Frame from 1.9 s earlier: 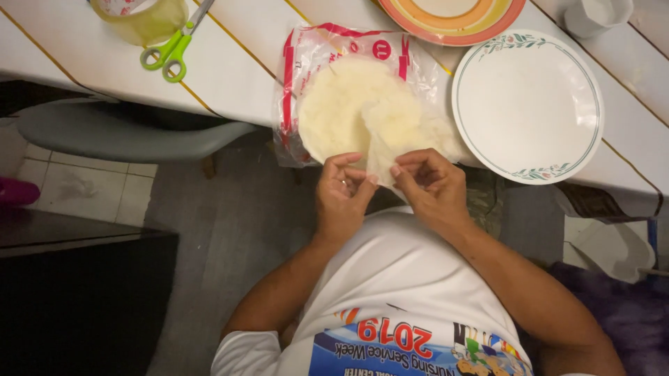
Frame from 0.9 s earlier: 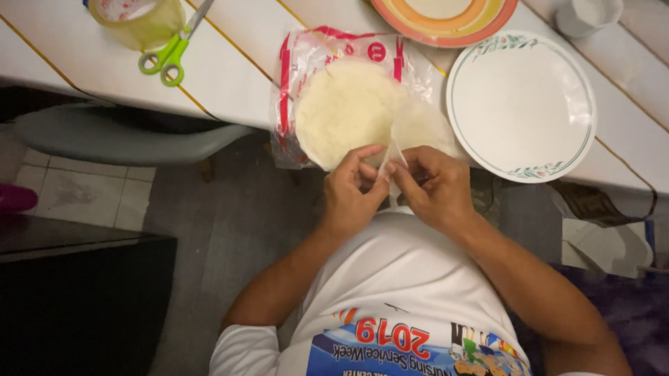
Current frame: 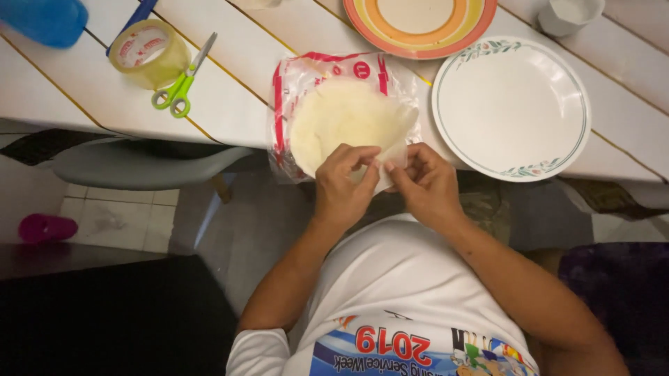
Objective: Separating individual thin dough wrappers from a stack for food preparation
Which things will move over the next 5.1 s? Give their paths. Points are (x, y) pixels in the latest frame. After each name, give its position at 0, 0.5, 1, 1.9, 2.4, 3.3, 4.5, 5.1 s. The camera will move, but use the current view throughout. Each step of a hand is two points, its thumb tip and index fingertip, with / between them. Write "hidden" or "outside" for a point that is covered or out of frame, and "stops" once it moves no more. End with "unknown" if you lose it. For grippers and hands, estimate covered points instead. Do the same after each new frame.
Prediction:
thin translucent dough wrapper: (376, 134) (369, 135) (371, 137) (368, 139) (366, 142) (362, 145) stops
left hand: (376, 163)/(378, 151) (388, 165)/(386, 159) (395, 167)/(393, 164) (400, 168)/(400, 164) (402, 168)/(400, 167) (401, 174)/(403, 162) (400, 173)/(398, 174) (401, 175)/(405, 170)
right hand: (387, 165)/(393, 161) (391, 176)/(392, 167) (403, 167)/(404, 168) (399, 177)/(400, 172) (404, 178)/(404, 173) (402, 175)/(403, 168) (405, 178)/(404, 176) (405, 180)/(402, 178)

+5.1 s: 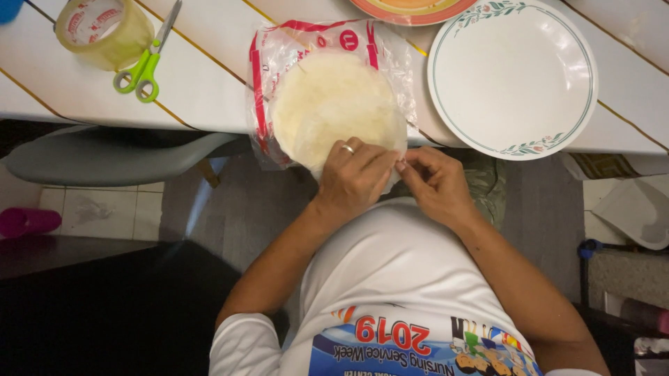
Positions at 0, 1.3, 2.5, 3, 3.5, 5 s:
thin translucent dough wrapper: (351, 131) (352, 139) (390, 164) (366, 147) (348, 131) (336, 148)
left hand: (393, 160)/(397, 155) (382, 170)/(380, 151) (396, 160)/(393, 160) (366, 104)/(364, 74) (357, 85)/(347, 95) (339, 157)/(333, 161)
right hand: (398, 164)/(394, 162) (398, 164)/(400, 149) (398, 137)/(391, 118) (388, 111)/(366, 87) (366, 77)/(352, 62) (359, 156)/(358, 151)

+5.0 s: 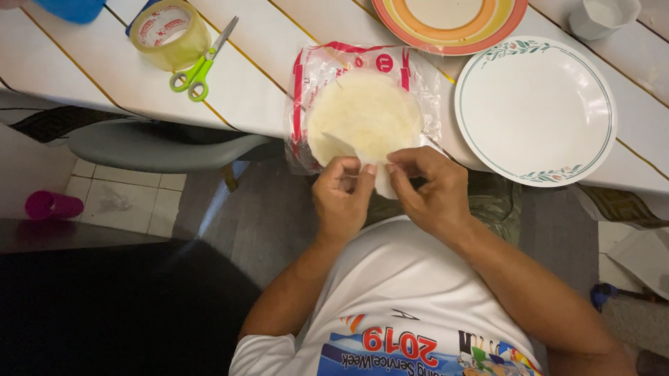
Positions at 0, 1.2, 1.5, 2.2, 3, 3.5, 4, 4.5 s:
thin translucent dough wrapper: (368, 157) (366, 170) (365, 168) (363, 172) (366, 171) (369, 169) stops
left hand: (369, 165)/(363, 169) (364, 174)/(362, 181) (370, 179)/(364, 186) (365, 182)/(358, 190) (367, 188)/(361, 193) (369, 183)/(366, 181) (375, 184)/(371, 187) (370, 185)/(369, 189)
right hand: (389, 165)/(388, 160) (376, 171)/(372, 169) (374, 176)/(369, 170) (376, 177)/(373, 174) (378, 179)/(377, 176) (381, 177)/(384, 175) stops

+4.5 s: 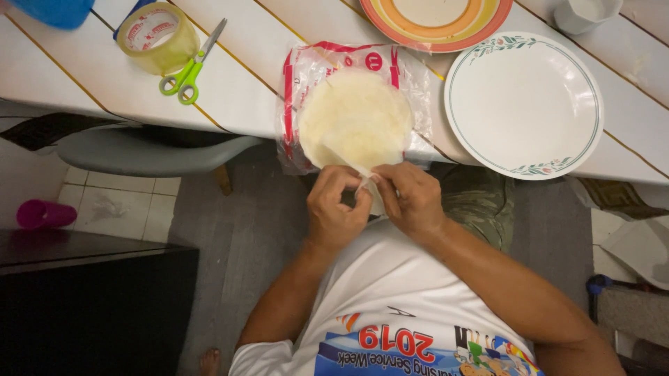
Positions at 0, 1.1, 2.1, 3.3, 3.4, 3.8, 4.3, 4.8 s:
thin translucent dough wrapper: (362, 170) (362, 167) (366, 168) (368, 168) (368, 168) (368, 170) (381, 156) (385, 129)
left hand: (360, 185)/(360, 189) (366, 184)/(366, 186) (364, 181)/(360, 183) (367, 182)/(363, 186) (367, 180)/(364, 186) (372, 186)/(364, 189) (371, 176)/(370, 175) (371, 118)/(371, 121)
right hand: (374, 174)/(373, 172) (372, 174)/(370, 167) (380, 169)/(377, 168) (381, 166)/(379, 164) (380, 166)/(378, 164) (373, 175)/(371, 161) (380, 168)/(378, 165) (389, 118)/(396, 109)

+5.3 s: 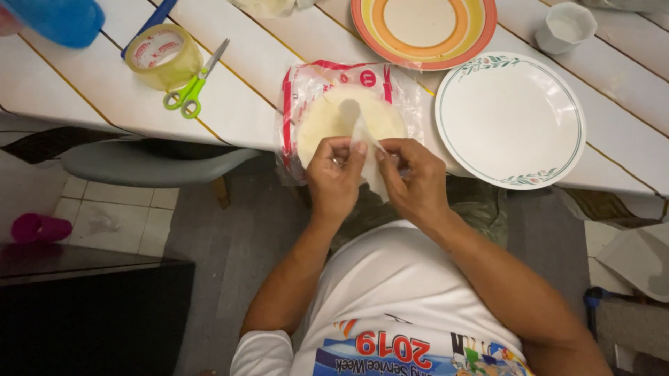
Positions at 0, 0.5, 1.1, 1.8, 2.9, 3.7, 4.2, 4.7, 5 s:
thin translucent dough wrapper: (369, 155) (369, 162) (366, 167) (363, 160) (363, 166) (362, 168) (364, 174) stops
left hand: (358, 143)/(354, 144) (363, 156)/(357, 151) (358, 163)/(351, 157) (363, 165)/(355, 160) (357, 172)/(353, 165) (360, 177)/(358, 176) (356, 177)/(356, 169) (351, 179)/(351, 169) (356, 172)/(355, 161)
right hand: (378, 151)/(378, 147) (372, 161)/(375, 158) (379, 158)/(382, 158) (373, 166)/(376, 166) (375, 164)/(381, 157) (371, 166)/(374, 163) (374, 165)/(376, 162) (381, 163)/(380, 160) (373, 169)/(375, 167)

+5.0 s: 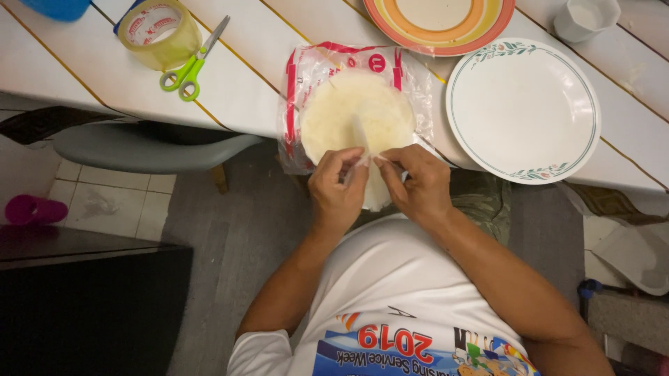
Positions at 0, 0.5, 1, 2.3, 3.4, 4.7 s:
thin translucent dough wrapper: (371, 167) (372, 169) (373, 172) (372, 180) (368, 189) (367, 192)
left hand: (362, 162)/(362, 150) (359, 166)/(361, 146) (366, 172)/(369, 150) (360, 175)/(363, 154) (360, 169)/(362, 159) (362, 163)/(365, 153)
right hand: (381, 159)/(382, 157) (387, 158)/(385, 152) (379, 160)/(376, 155) (376, 159)/(375, 154) (378, 163)/(378, 163) (370, 168)/(373, 156)

